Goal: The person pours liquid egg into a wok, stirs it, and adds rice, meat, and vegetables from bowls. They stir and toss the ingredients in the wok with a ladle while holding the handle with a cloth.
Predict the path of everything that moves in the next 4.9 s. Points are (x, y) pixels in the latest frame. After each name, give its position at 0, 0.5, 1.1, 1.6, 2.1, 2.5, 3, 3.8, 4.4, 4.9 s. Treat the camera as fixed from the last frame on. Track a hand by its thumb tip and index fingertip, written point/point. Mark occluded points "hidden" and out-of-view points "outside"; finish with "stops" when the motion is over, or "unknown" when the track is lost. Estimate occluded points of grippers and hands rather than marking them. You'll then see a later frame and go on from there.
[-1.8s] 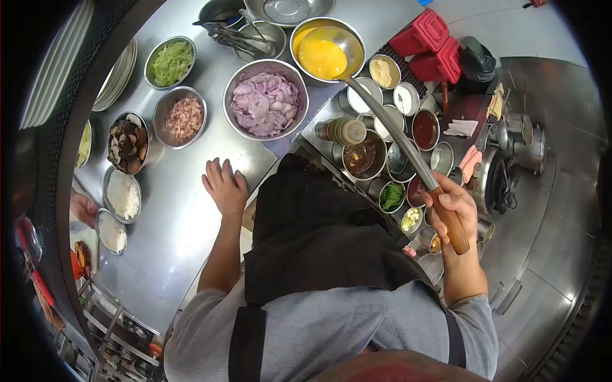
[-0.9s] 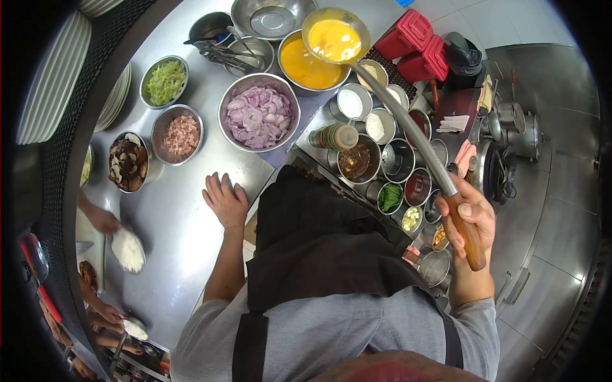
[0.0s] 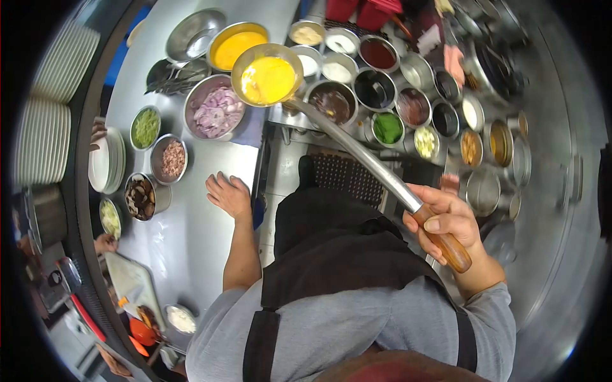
long steel ladle with wooden handle: (356, 150) (459, 274) (491, 298) (500, 298) (482, 284) stops
left hand: (231, 178)/(220, 173) (227, 174)/(217, 172) (260, 168)/(253, 166) (302, 168)/(295, 165) (332, 177)/(326, 174) (417, 206)/(410, 207) (336, 168)/(335, 169) (367, 175)/(363, 176) (362, 179)/(365, 174) (364, 181)/(367, 178)
right hand: (433, 225)/(402, 188) (451, 317)/(445, 291) (481, 312)/(480, 305) (481, 308)/(487, 308) (451, 299)/(454, 301) (449, 300)/(451, 301) (453, 301)/(455, 302) (452, 302)/(461, 301) (457, 291)/(463, 292) (464, 296)/(465, 293)

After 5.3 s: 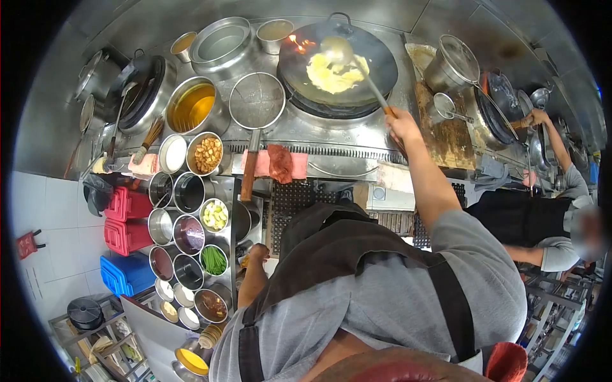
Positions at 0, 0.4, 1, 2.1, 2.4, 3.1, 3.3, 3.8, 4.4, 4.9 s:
long steel ladle with wooden handle: (371, 86) (368, 91) (370, 103) (389, 97) (379, 87) (381, 101) (372, 87) (418, 110) (409, 110) (409, 103)
black wok: (338, 65) (338, 65) (338, 65) (338, 65) (338, 65) (338, 65) (338, 65) (340, 72) (341, 80) (340, 66)
left hand: (268, 250)/(267, 252) (273, 261)/(274, 262) (269, 239)/(271, 244) (267, 230)/(270, 231) (270, 243)/(270, 247) (293, 215)/(292, 214) (321, 141)/(315, 137) (359, 118)/(350, 121) (355, 139)/(347, 141) (355, 110)/(348, 111)
right hand: (386, 119)/(386, 111) (395, 130)/(394, 114) (391, 143)/(395, 127) (413, 147)/(411, 128) (397, 127)/(395, 107) (416, 143)/(413, 125) (390, 126)/(387, 108) (459, 157)/(456, 137) (450, 161)/(448, 139) (426, 147)/(425, 134)

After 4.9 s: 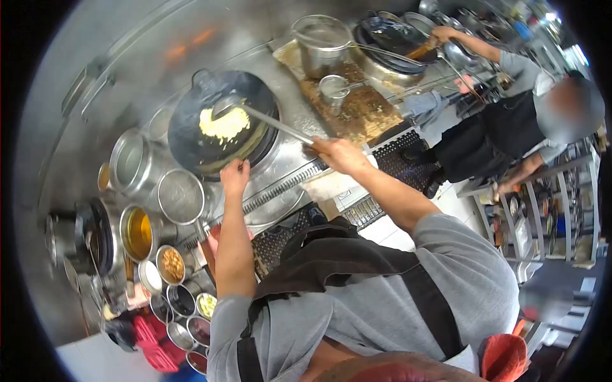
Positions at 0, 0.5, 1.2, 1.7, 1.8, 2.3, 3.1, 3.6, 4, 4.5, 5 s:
long steel ladle with wooden handle: (280, 126) (263, 131) (252, 112) (246, 111) (255, 118) hidden hidden hidden hidden hidden hidden
left hand: (248, 161)/(243, 165) (293, 221)/(293, 217) (332, 210)/(329, 200) (279, 289)/(280, 294) (285, 309)/(288, 311) (329, 293)/(328, 294) (379, 309)/(381, 307) (357, 314)/(355, 310) (352, 376)/(348, 374) (407, 369)/(404, 368) (412, 368)/(409, 368)
right hand: (322, 152)/(314, 140) (308, 163)/(299, 145) (298, 127)/(285, 112) (286, 126)/(272, 114) (301, 133)/(288, 121) (308, 141)/(303, 135) (261, 308)/(257, 306) (254, 296)/(253, 294) (271, 323)/(268, 320) (277, 346)/(274, 345) (288, 354)/(288, 353)

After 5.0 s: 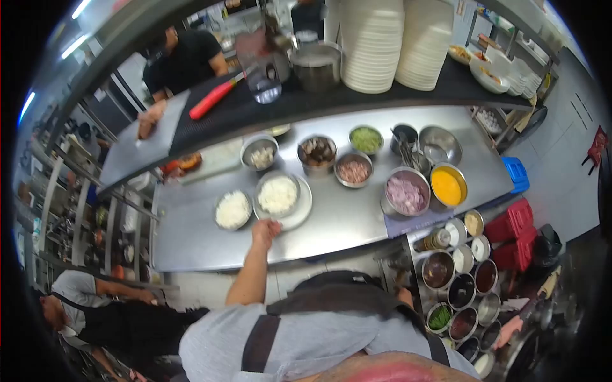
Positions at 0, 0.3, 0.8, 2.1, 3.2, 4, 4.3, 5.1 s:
steel bowl of white rice: (277, 194) (277, 195) (280, 203) (374, 223) (428, 210) (468, 218) (463, 217) (463, 216)
small metal spoon: hidden hidden hidden (481, 251) (488, 251) (509, 227) (492, 248) (499, 250)
left hand: (268, 219)/(272, 219) (271, 214)/(275, 213) (265, 217)/(264, 217) (356, 237)/(353, 237) (416, 213)/(414, 210) (456, 214)/(456, 211) (451, 212)/(450, 209) (452, 212)/(451, 209)
right hand: (394, 293)/(395, 289) (389, 314)/(390, 309) (392, 312)/(394, 307) (487, 251)/(485, 251) (496, 255)/(493, 255) (514, 240)/(512, 236) (495, 251)/(493, 250) (507, 256)/(504, 256)

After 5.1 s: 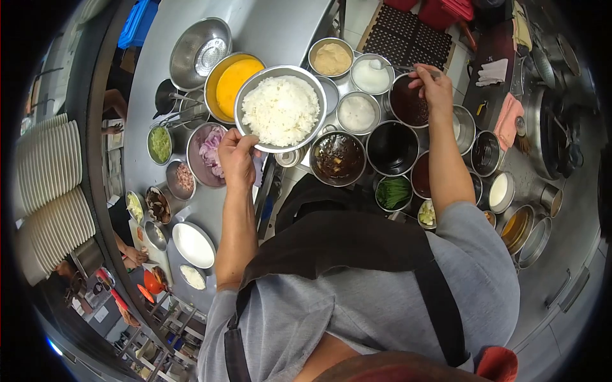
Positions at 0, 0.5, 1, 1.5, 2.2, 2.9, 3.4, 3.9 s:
steel bowl of white rice: (280, 109) (280, 112) (275, 112) (270, 113) (266, 118) (266, 118) (265, 119) (261, 122)
small metal spoon: (398, 68) (347, 54) (336, 58) (343, 46) (335, 58) (341, 61) (347, 58) (319, 72)
right hand: (419, 68)/(415, 67) (364, 55)/(359, 51) (345, 54)/(342, 54) (372, 43)/(364, 42) (342, 56)/(340, 55) (353, 58)/(350, 58) (359, 56)/(356, 55) (344, 79)/(333, 73)

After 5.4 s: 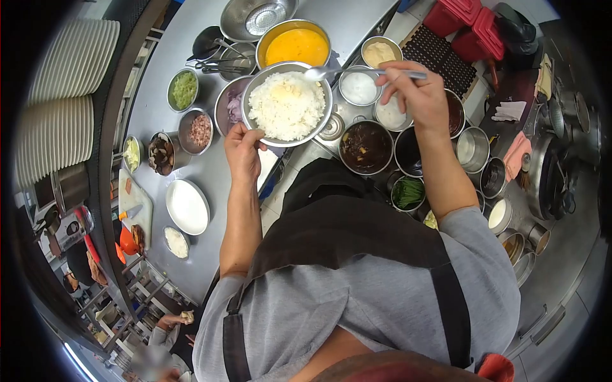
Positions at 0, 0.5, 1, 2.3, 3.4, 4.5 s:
small metal spoon: (361, 72) (380, 85) (374, 83) (371, 59) (374, 81) (379, 70)
right hand: (392, 73)/(381, 69) (387, 84)/(383, 82) (385, 82)/(381, 83) (387, 62)/(383, 57) (382, 79)/(379, 80) (403, 70)/(396, 67)

